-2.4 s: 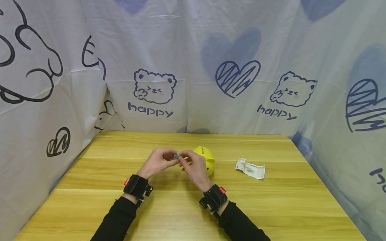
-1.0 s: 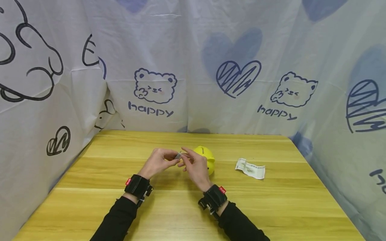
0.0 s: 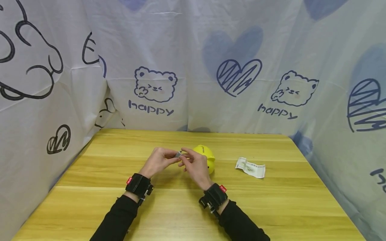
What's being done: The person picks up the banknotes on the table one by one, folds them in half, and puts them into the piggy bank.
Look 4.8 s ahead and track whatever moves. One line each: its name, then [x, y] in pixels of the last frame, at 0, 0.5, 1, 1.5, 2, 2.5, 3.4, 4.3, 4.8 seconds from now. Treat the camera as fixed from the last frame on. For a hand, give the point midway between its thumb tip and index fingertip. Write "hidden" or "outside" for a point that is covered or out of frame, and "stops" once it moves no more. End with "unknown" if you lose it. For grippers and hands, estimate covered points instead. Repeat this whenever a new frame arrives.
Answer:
blue-gray banknote: [179, 155] [180, 156] [183, 154] [186, 151] [189, 149] [194, 147] [206, 144] stops
left hand: [181, 155] [182, 157] [181, 157] [183, 155] [185, 151] [189, 150] [197, 151] [204, 151] [203, 152]
right hand: [179, 151] [179, 153] [182, 150] [183, 147] [183, 147] [188, 146] [199, 145] [204, 145] [203, 145]

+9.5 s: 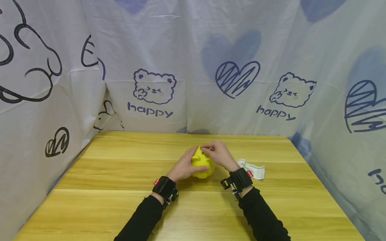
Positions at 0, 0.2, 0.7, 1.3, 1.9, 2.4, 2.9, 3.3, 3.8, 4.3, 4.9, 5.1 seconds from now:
right hand: [199, 147] [199, 147] [200, 148] [200, 148] [202, 149] [204, 150] [209, 153] [219, 155] [236, 158] [240, 164] stops

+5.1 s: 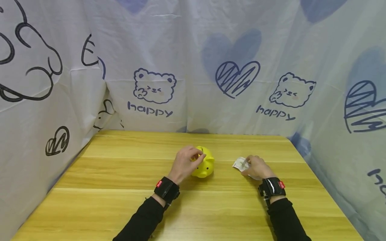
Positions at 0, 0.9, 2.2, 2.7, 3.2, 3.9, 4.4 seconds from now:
white banknote: [245, 167] [232, 155] [222, 160] [221, 164] [219, 165] stops
left hand: [202, 154] [210, 159] [213, 155] [213, 155] [212, 155] [213, 160] [213, 162]
right hand: [240, 165] [228, 152] [214, 159] [213, 158] [218, 148] [214, 156] [214, 156]

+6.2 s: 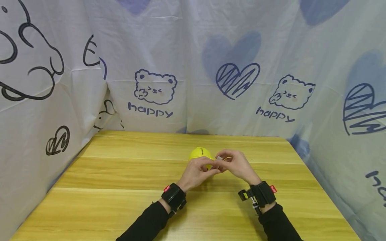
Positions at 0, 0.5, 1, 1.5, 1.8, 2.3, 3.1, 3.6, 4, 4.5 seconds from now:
left hand: [216, 166] [214, 165] [214, 164] [213, 164] [214, 165] [214, 165] [212, 161] [212, 161] [208, 158] [202, 152]

